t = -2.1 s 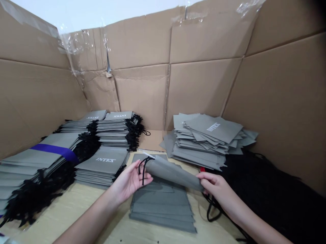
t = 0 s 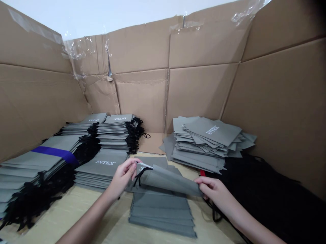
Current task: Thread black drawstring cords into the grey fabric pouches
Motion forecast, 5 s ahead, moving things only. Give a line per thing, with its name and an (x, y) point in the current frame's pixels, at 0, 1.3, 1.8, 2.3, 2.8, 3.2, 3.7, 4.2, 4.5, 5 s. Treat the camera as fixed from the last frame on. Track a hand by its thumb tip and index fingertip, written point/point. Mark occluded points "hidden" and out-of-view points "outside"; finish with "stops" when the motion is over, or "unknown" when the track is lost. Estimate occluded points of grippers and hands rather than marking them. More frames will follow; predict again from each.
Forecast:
grey fabric pouch: (171, 181) (172, 186) (168, 188) (162, 181) (165, 185) (168, 182) (165, 180) (166, 176) (166, 176) (167, 182)
black drawstring cord: (140, 174) (141, 171) (169, 174) (197, 177) (192, 188) (201, 182) (201, 182) (143, 179) (139, 195) (136, 200)
long metal threading needle: (148, 167) (148, 170) hidden hidden hidden (198, 179) (203, 171) (205, 171) (205, 172) (201, 172)
left hand: (138, 164)/(142, 163) (125, 160)/(127, 163) (155, 180)/(153, 178) (147, 172)/(140, 180) (148, 175)/(143, 183) (150, 179)/(142, 188) (148, 175)/(136, 186) (141, 165)/(136, 175) (145, 171)/(147, 172) (150, 178)/(143, 185)
right hand: (198, 185)/(193, 187) (199, 188)/(195, 191) (198, 189)/(191, 190) (203, 172)/(201, 174) (193, 182)/(199, 200) (201, 174)/(212, 192) (220, 170)/(218, 168) (221, 169)/(224, 173) (221, 171)/(221, 172) (211, 165)/(217, 178)

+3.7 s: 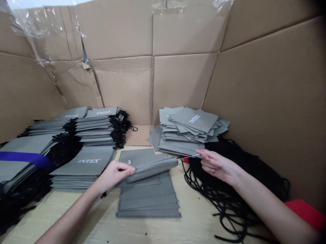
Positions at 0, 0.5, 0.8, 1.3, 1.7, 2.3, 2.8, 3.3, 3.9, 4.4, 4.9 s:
grey fabric pouch: (152, 169) (153, 165) (153, 166) (153, 171) (156, 173) (151, 172) (146, 172) (139, 168) (143, 176) (147, 179) (144, 174)
black drawstring cord: (183, 166) (129, 172) (126, 188) (123, 194) (123, 194) (178, 163) (170, 155) (170, 147) (177, 172) (177, 170) (176, 159)
long metal threading needle: (186, 157) (188, 157) (188, 157) (185, 158) (187, 157) (193, 151) (202, 146) (209, 142) (166, 161) (158, 161) (149, 161)
left hand: (135, 168)/(123, 180) (127, 158)/(123, 169) (131, 164)/(134, 164) (137, 170)/(131, 177) (137, 169)/(131, 178) (130, 168)/(122, 177) (127, 169)/(121, 177) (123, 166)/(116, 174) (124, 170)/(117, 176) (130, 171)/(118, 179) (126, 167)/(114, 174)
right hand: (201, 154)/(199, 153) (202, 153)/(203, 156) (201, 154)/(201, 156) (193, 150)/(198, 162) (197, 149)/(200, 159) (217, 140)/(223, 152) (234, 137)/(241, 148) (254, 135)/(259, 146) (183, 161)/(182, 177) (180, 166)/(177, 177) (192, 152)/(187, 161)

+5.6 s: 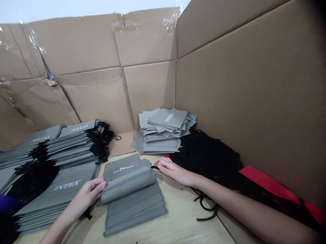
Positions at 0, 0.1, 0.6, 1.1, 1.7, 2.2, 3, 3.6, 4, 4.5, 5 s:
grey fabric pouch: (128, 184) (128, 184) (127, 184) (128, 183) (127, 184) (128, 183) (128, 179) (130, 178) (133, 178) (134, 179) (134, 184)
black drawstring cord: (155, 167) (156, 167) (158, 165) (160, 165) (160, 167) (159, 171) (160, 159) (162, 157) (166, 158) (165, 160) (170, 164)
left hand: (108, 180)/(98, 191) (108, 180)/(98, 191) (107, 179)/(99, 189) (108, 180)/(99, 190) (108, 182)/(98, 192) (109, 183)/(100, 192) (107, 183)/(100, 193) (109, 182)/(101, 194) (113, 188)/(102, 200) (115, 183)/(114, 182) (162, 173)/(164, 171)
right hand: (160, 165)/(157, 171) (161, 163)/(159, 170) (166, 164)/(164, 163) (172, 160)/(166, 162) (172, 161)/(168, 164) (167, 174)/(160, 170) (171, 153)/(167, 155) (174, 148)/(174, 149) (178, 153)/(180, 150) (173, 149)/(170, 153) (180, 149)/(175, 153)

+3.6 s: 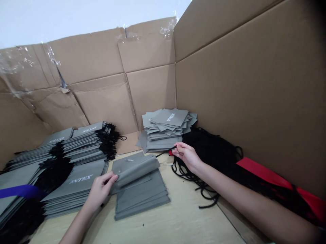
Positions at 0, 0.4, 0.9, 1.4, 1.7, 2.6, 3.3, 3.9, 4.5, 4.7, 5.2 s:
grey fabric pouch: (135, 172) (138, 172) (140, 173) (140, 177) (136, 173) (140, 187) (155, 189) (148, 194) (150, 189) (149, 192) (150, 203)
black drawstring cord: (165, 152) (168, 154) (166, 155) (171, 158) (170, 157) (164, 164) (158, 162) (163, 169) (157, 164) (157, 164) (158, 171)
left hand: (118, 175)/(111, 185) (121, 180)/(112, 190) (122, 176)/(122, 176) (165, 167)/(166, 165) (166, 168)/(161, 166) (156, 172)/(161, 176) (156, 166)/(160, 169) (162, 172)/(162, 174) (157, 163)/(159, 173) (158, 163)/(160, 173) (158, 175)/(157, 173)
right hand: (175, 144)/(176, 145) (179, 149)/(181, 146) (174, 144)/(171, 148) (180, 144)/(175, 148) (178, 142)/(176, 146) (168, 153)/(169, 158) (158, 173)/(166, 178) (163, 166)/(168, 172) (159, 172)/(159, 167) (157, 171)/(161, 170) (165, 169)/(159, 174)

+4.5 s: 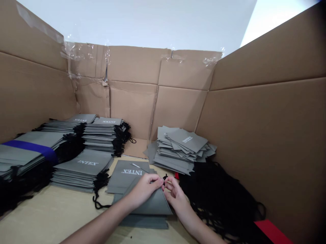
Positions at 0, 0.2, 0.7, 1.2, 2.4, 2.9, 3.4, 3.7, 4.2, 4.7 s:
grey fabric pouch: (150, 202) (149, 205) (147, 216) (144, 227) (145, 218) (144, 220) (144, 218) (142, 220) stops
black drawstring cord: (165, 180) (165, 180) (163, 188) (163, 199) (164, 186) (163, 187) (163, 186) (164, 192) (164, 189) (164, 188)
left hand: (165, 179)/(163, 190) (166, 180)/(165, 191) (163, 192)/(161, 190) (161, 207)/(160, 198) (164, 189)/(164, 189) (161, 189)/(158, 190) (162, 187)/(160, 187) (162, 192)/(162, 192) (162, 191)/(163, 192) (164, 190)/(161, 188)
right hand: (164, 190)/(164, 184) (162, 188)/(165, 188) (171, 189)/(163, 192) (166, 198)/(165, 206) (165, 186)/(167, 187) (164, 188)/(165, 190) (166, 184)/(166, 180) (166, 189)/(165, 190) (168, 186)/(166, 195) (167, 186)/(169, 195)

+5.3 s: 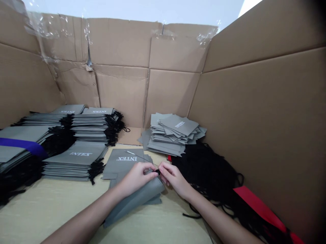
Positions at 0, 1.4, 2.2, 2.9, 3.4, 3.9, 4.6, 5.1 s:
grey fabric pouch: (137, 199) (141, 195) (135, 202) (135, 204) (139, 209) (137, 207) (135, 206) (136, 204)
black drawstring cord: (158, 171) (163, 167) (160, 168) (160, 173) (164, 181) (161, 178) (159, 173) (159, 174)
left hand: (158, 174)/(160, 175) (157, 172)/(164, 168) (159, 168)/(155, 177) (159, 174)/(153, 181) (161, 178)/(152, 186) (158, 179)/(156, 187) (158, 176)/(154, 184) (158, 175)/(157, 181)
right hand: (160, 167)/(162, 177) (168, 158)/(169, 166) (162, 164)/(171, 175) (158, 179)/(157, 168) (162, 182)/(164, 186) (159, 182)/(160, 178) (165, 166)/(161, 172) (160, 169)/(166, 179)

